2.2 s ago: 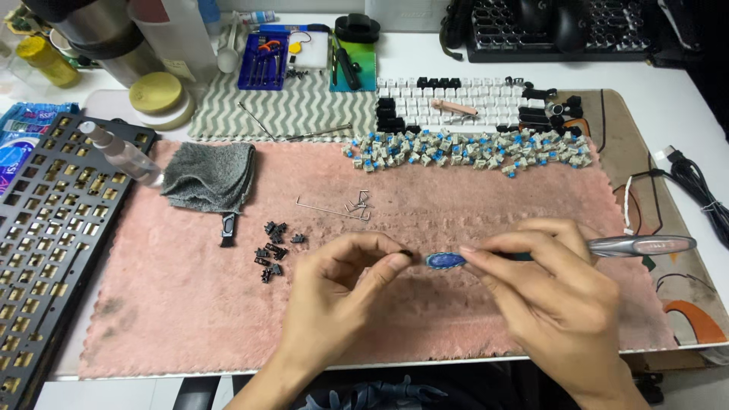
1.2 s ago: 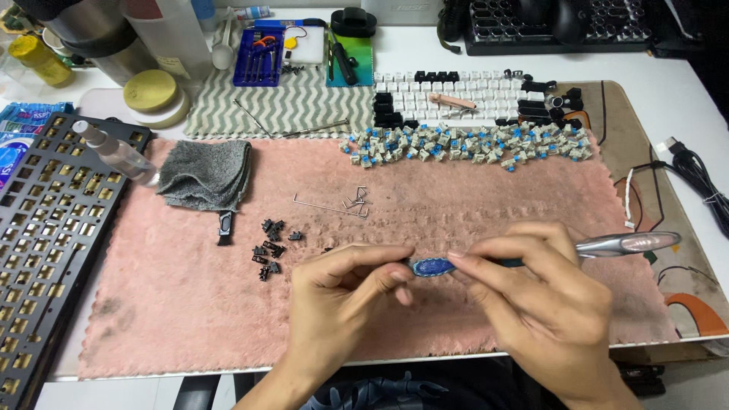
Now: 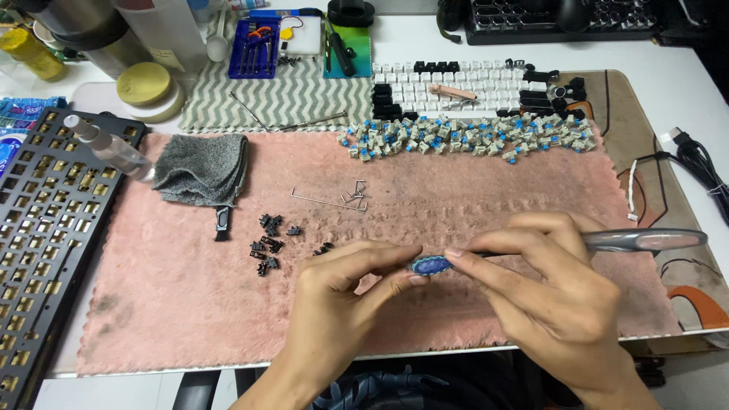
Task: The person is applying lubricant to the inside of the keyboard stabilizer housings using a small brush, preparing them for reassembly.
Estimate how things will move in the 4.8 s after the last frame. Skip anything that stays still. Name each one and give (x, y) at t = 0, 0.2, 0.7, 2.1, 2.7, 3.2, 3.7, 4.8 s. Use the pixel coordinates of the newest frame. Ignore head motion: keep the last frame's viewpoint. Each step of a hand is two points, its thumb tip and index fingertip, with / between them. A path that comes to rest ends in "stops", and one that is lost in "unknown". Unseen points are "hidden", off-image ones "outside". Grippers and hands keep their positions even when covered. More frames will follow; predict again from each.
toothbrush with blue head and silver handle: (558, 247) (563, 244) (540, 247) (561, 233) (601, 239) (547, 246) (565, 249) (557, 227)
long metal stabilizer wire: (327, 203) (327, 203) (327, 203) (330, 205) (428, 258) (434, 287) (428, 297) (435, 298)
left hand: (423, 279)/(423, 255) (424, 285)/(425, 260) (415, 282)/(422, 266) (321, 212)/(321, 201) (418, 274)/(431, 259) (435, 304)/(444, 297) (430, 307)/(443, 303) (433, 310)/(450, 319)
right hand: (475, 260)/(450, 252) (481, 260)/(450, 254) (468, 272)/(439, 262) (495, 247)/(479, 231) (529, 253)/(527, 243) (476, 256)/(467, 254) (507, 240)/(475, 241) (490, 244)/(489, 239)

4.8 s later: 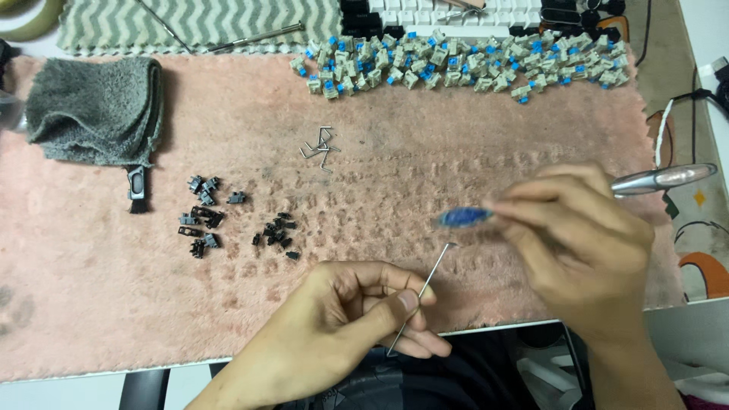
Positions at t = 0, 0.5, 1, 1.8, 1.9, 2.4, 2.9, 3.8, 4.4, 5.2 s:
toothbrush with blue head and silver handle: (581, 194) (609, 211) (563, 229) (560, 253) (555, 254) (540, 245) (528, 252) (507, 232) (555, 210) (558, 212)
long metal stabilizer wire: (419, 297) (410, 291) (408, 281) (399, 305) (397, 289) (382, 283) (350, 260) (329, 258) (325, 259) (320, 262)
left hand: (416, 296)/(435, 303) (405, 286)/(425, 292) (404, 284)/(421, 279) (399, 261)/(417, 259) (395, 252)/(418, 248) (377, 240)/(416, 238) (335, 214)/(371, 207) (324, 211)/(364, 198) (345, 215)/(344, 175) (308, 167)/(292, 165)
right hand: (489, 210)/(490, 205) (512, 208)/(497, 212) (462, 239)/(452, 238) (473, 284)/(438, 261) (470, 287)/(436, 259) (451, 286)/(431, 268) (452, 287)/(423, 279) (431, 289)/(420, 271) (474, 252)/(464, 239) (479, 253)/(466, 240)

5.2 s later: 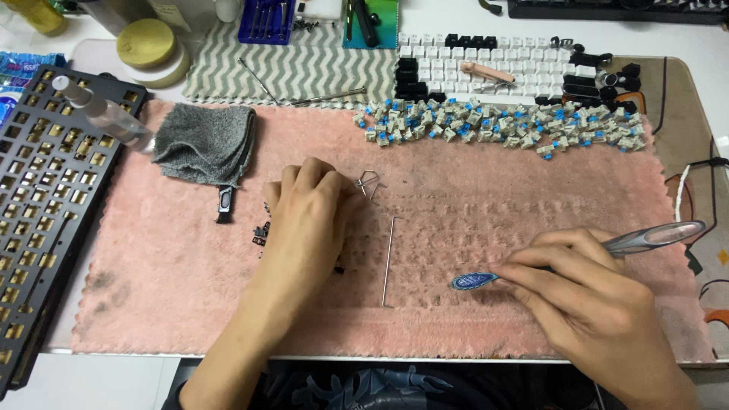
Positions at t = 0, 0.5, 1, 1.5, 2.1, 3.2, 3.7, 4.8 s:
toothbrush with blue head and silver handle: (581, 253) (584, 252) (585, 263) (601, 271) (623, 310) (612, 274) (620, 266) (624, 267)
short metal stabilizer wire: (362, 188) (408, 218) (445, 266) hidden hidden (445, 297) (399, 240) (399, 240)
left hand: (361, 200)/(348, 197) (393, 222)/(401, 232) (434, 261)/(445, 278) (449, 286)/(450, 288) (462, 308)/(477, 300) (436, 317)/(451, 234) (387, 249)/(402, 213) (372, 205)/(405, 191)
right hand: (509, 285)/(497, 272) (510, 279)/(502, 268) (512, 272)/(494, 264) (527, 306)/(491, 281) (533, 365)/(489, 308) (534, 309)/(505, 267) (544, 278)/(514, 257) (544, 277)/(515, 262)

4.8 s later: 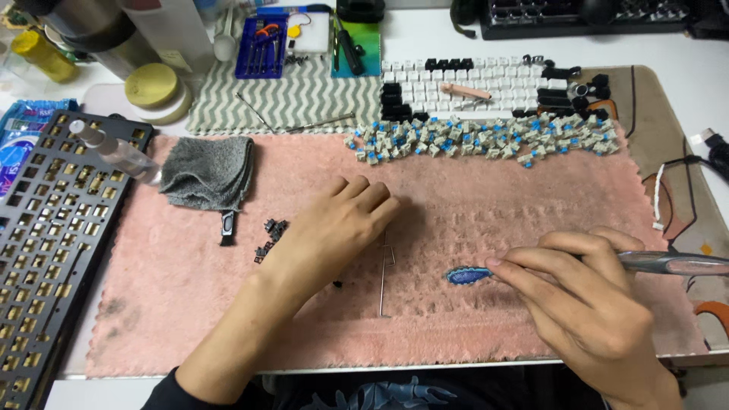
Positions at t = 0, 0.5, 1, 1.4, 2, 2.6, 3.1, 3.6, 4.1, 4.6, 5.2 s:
toothbrush with blue head and silver handle: (596, 264) (596, 264) (536, 287) (537, 285) (534, 283) (514, 280) (544, 273) (578, 281) (619, 272) (559, 276) (560, 273)
short metal stabilizer wire: hidden hidden (440, 281) (437, 276) (430, 274) (423, 285) (416, 284) (426, 284) (431, 275) hidden hidden
left hand: (365, 222)/(395, 207) (371, 215)/(394, 203) (454, 294)/(463, 280) (430, 281)/(462, 262) (445, 304)/(439, 259) (433, 304)/(431, 265) (433, 301)/(428, 265) (438, 298)/(437, 264) (444, 299)/(439, 257) (437, 312)/(435, 277) (434, 320)/(443, 286)
right hand: (525, 279)/(498, 266) (529, 281)/(499, 267) (471, 320)/(463, 304) (479, 314)/(465, 304) (476, 293)/(470, 280) (465, 297)/(458, 284) (485, 288)/(478, 281) (514, 275)/(484, 268) (539, 256)/(514, 256) (495, 285)/(469, 282) (498, 292)/(468, 286)

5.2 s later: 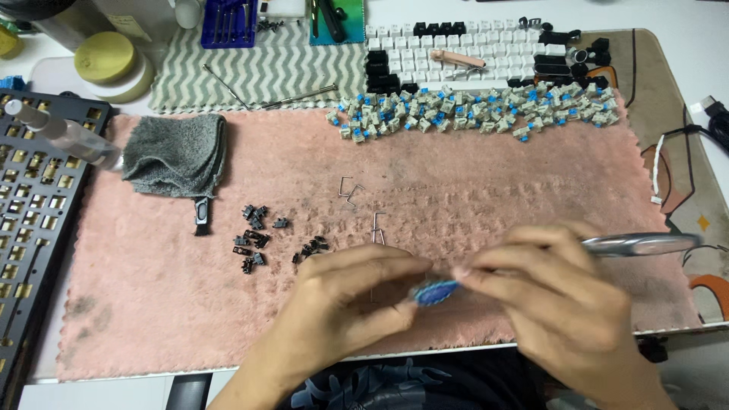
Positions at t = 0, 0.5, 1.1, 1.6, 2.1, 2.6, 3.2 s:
toothbrush with blue head and silver handle: (558, 253) (576, 244) (561, 226) (572, 212) (581, 213) (585, 219) (554, 245)
short metal stabilizer wire: hidden (432, 288) (424, 290) (409, 272) (397, 257) (397, 257) hidden
short metal stabilizer wire: (354, 190) (354, 190) (354, 190) (354, 190) hidden hidden (419, 251)
left hand: (424, 307)/(433, 271) (431, 310)/(432, 254) (420, 299)/(405, 229) (398, 273)/(393, 259) (348, 206)/(349, 178) (353, 201)/(354, 198) (411, 252)/(421, 227)
right hand: (491, 274)/(460, 269) (498, 264)/(470, 258) (494, 256)/(482, 244) (507, 218)/(495, 215) (510, 216)/(499, 214) (518, 226)/(502, 219) (490, 255)/(477, 241)

